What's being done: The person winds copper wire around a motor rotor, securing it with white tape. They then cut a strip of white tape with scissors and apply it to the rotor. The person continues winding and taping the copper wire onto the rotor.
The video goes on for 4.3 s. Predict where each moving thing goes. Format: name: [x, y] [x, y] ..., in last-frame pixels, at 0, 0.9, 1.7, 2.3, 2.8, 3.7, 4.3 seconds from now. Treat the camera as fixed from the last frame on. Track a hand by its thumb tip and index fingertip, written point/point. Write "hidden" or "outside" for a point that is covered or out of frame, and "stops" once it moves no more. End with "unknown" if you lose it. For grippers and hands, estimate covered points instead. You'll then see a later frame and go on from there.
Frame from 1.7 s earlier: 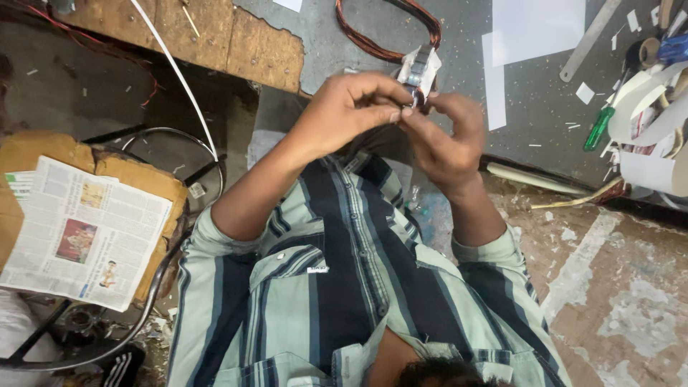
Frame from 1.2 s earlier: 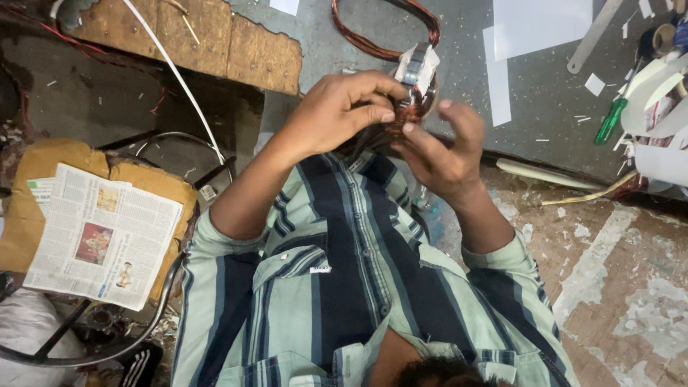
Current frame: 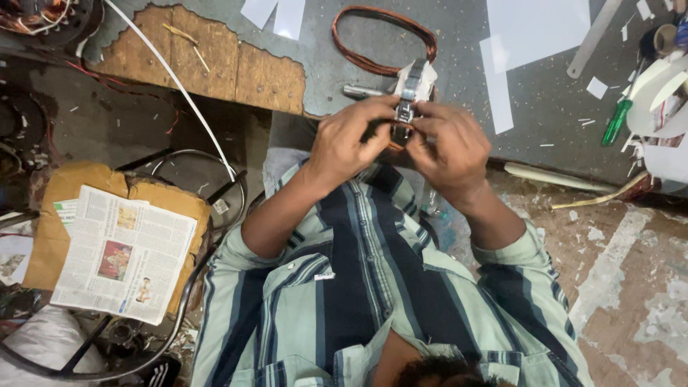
left hand: [386, 125]/[386, 108] [393, 115]/[398, 101] [382, 108]/[390, 96] [386, 122]/[389, 100] [385, 117]/[390, 101] [376, 123]/[394, 105] [360, 124]/[389, 109]
right hand: [414, 128]/[420, 122] [417, 116]/[421, 107] [414, 119]/[421, 106] [411, 114]/[420, 108] [410, 115]/[418, 110] [412, 124]/[419, 117] [435, 121]/[430, 103]

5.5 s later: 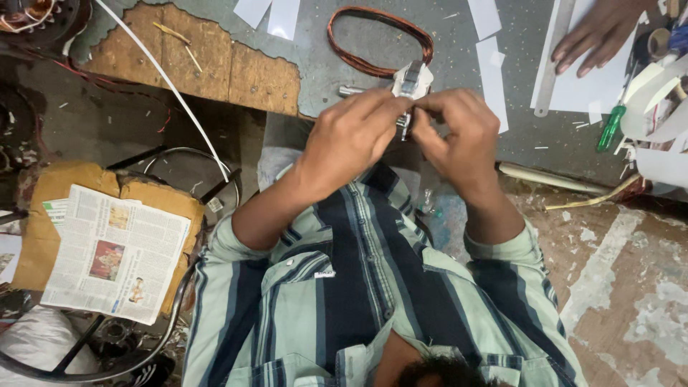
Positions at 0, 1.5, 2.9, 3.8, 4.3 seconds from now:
long white insulation strip: [492, 85] [492, 85] [486, 71] [567, 151] [554, 110]
left hand: [393, 121]/[402, 100] [377, 121]/[395, 102] [352, 134]/[353, 114] [490, 104]/[494, 63] [463, 195]/[484, 189]
right hand: [419, 110]/[425, 103] [422, 114]/[428, 110] [454, 117]/[470, 93] [550, 182]/[554, 182] [530, 142]/[523, 139]

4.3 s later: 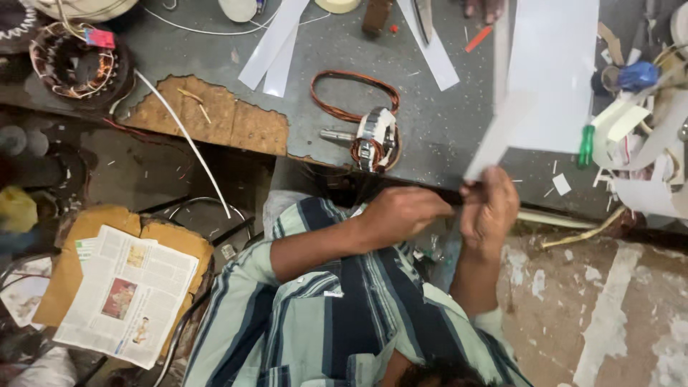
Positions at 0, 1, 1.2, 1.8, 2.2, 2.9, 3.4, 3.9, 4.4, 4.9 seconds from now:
long white insulation strip: [498, 137] [428, 74] [254, 83] [251, 167] [272, 122] [306, 98] [299, 93] stops
left hand: [434, 218]/[450, 210] [391, 144]/[396, 135] [286, 141]/[284, 127] [277, 183]/[275, 175] [261, 119]/[262, 111] [273, 101]/[273, 91] [272, 94]/[272, 86] [274, 99]/[274, 89] stops
right hand: [494, 168]/[488, 167] [434, 143]/[419, 136] [427, 78]/[416, 73] [379, 234]/[355, 207] [440, 147]/[433, 137] unknown

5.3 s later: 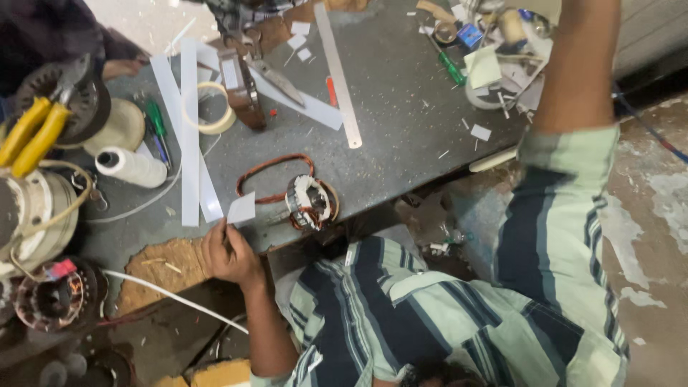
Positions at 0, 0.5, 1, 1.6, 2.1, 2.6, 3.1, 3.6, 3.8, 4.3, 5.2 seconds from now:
long white insulation strip: [242, 207] [239, 215] [335, 146] [332, 115] [321, 117] [322, 115] [329, 114] [375, 101] [366, 113] [359, 128] [359, 134]
large metal scissors: hidden [422, 100] [394, 160] [392, 189] [373, 188] [368, 184] [372, 179] [401, 170] [395, 178] [387, 185] [386, 186]
left hand: [227, 224]/[221, 218] [227, 226]/[222, 220] [352, 197]/[355, 189] [347, 169]/[346, 155] [339, 168]/[333, 149] [336, 165]/[333, 149] [342, 160]/[338, 143] [366, 171]/[364, 161] [353, 165]/[350, 146] [359, 150]/[355, 137] [357, 149]/[354, 136]
right hand: [521, 20]/[508, 18] [449, 172]/[438, 172] [393, 208]/[401, 199] [395, 221]/[396, 214] [380, 234]/[374, 211] [374, 234]/[372, 209] [376, 226]/[384, 213] [401, 212]/[408, 208] [394, 219]/[403, 216] [388, 230]/[392, 216] [383, 228]/[395, 219]

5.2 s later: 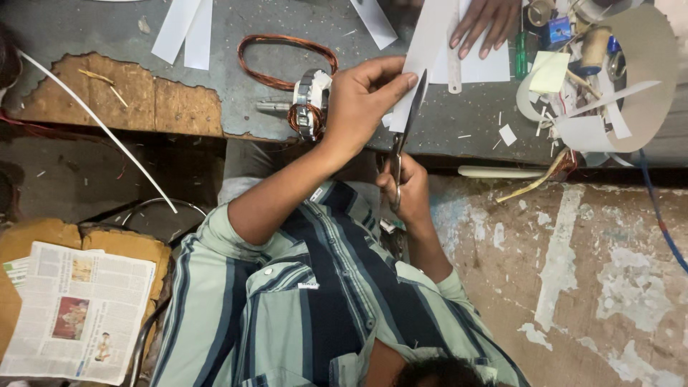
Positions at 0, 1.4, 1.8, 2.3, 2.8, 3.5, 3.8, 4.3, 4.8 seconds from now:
long white insulation strip: [421, 65] [410, 63] [411, 86] [403, 84] [356, 136] [355, 178] [366, 187] [347, 166] [345, 163]
large metal scissors: [403, 140] [397, 137] [400, 137] [400, 128] [459, 125] [422, 132] [425, 154] [367, 204] [366, 199]
left hand: [412, 80]/[414, 64] [399, 73]/[399, 48] [401, 86]/[399, 62] [396, 82]/[394, 60] [351, 133]/[358, 120] [357, 179]/[359, 170] [357, 189]/[361, 178] [333, 174]/[336, 165] [333, 171]/[335, 161]
right hand: [380, 180]/[389, 178] [370, 182]/[385, 179] [380, 184]/[384, 170] [374, 171]/[388, 172] [400, 146]/[404, 155] [389, 169]/[386, 166] [382, 186]/[380, 187] [366, 250]/[368, 237] [364, 243]/[373, 235]

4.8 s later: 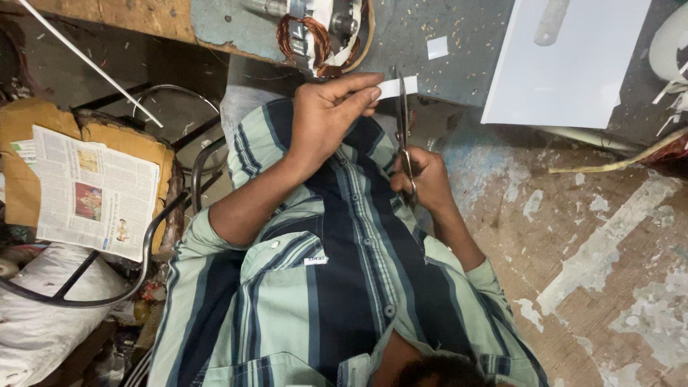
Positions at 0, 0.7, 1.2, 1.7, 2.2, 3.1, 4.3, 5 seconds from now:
motor rotor with copper windings: [323, 27] [323, 27] [323, 27] [323, 27] [323, 27] [323, 27] [323, 27] [418, 38]
long white insulation strip: [396, 87] [391, 93] [417, 145] [444, 160] [481, 11] outside stops
large metal scissors: [403, 131] [400, 131] [459, 134] [545, 175] [560, 33] [546, 2] stops
small white insulation square: [437, 47] [437, 47] [437, 47] outside [463, 54] stops
small white insulation square: hidden [405, 88] [448, 88] [448, 88] [448, 88] [463, 77] [358, 144] [302, 84]
left hand: [373, 92]/[377, 77] [386, 93]/[382, 91] [410, 146]/[409, 135] [458, 61]/[482, 20] [392, 167]/[422, 154] [355, 73]/[349, 41] [379, 132]/[389, 112] [375, 63]/[378, 37]
right hand: [388, 180]/[399, 172] [389, 180]/[398, 170] [412, 165]/[414, 156] [468, 174]/[468, 169] [498, 47]/[508, 43] [488, 78]/[492, 69] [400, 130]/[408, 113] [423, 64]/[428, 55]

